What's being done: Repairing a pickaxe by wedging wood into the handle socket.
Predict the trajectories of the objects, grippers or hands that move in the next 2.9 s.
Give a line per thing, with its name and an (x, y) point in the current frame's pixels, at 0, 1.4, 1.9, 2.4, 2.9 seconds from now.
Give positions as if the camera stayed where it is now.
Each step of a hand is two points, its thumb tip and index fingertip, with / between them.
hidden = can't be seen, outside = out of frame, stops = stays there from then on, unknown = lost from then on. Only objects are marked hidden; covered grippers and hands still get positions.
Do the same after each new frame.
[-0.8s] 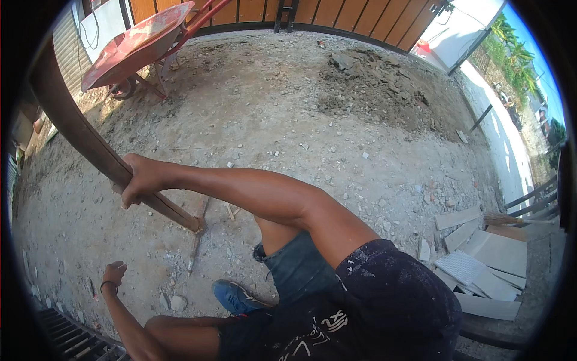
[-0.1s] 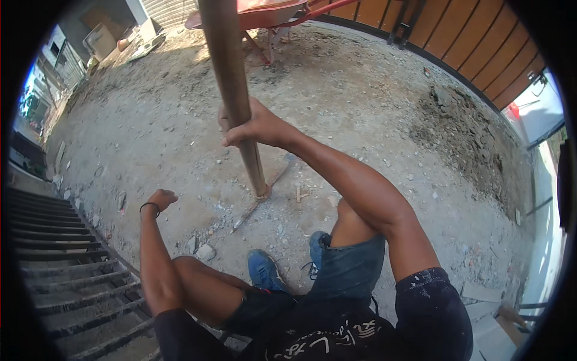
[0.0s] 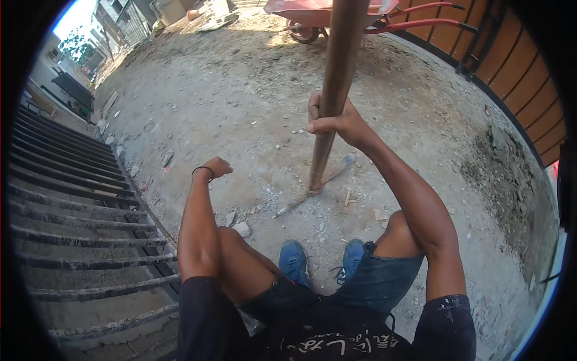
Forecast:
pickaxe with wooden handle: (328, 122) (342, 121) (338, 122) stops
left hand: (230, 171)/(226, 172) (246, 171)/(239, 167) stops
right hand: (310, 128)/(318, 116) (322, 127)/(330, 116) stops

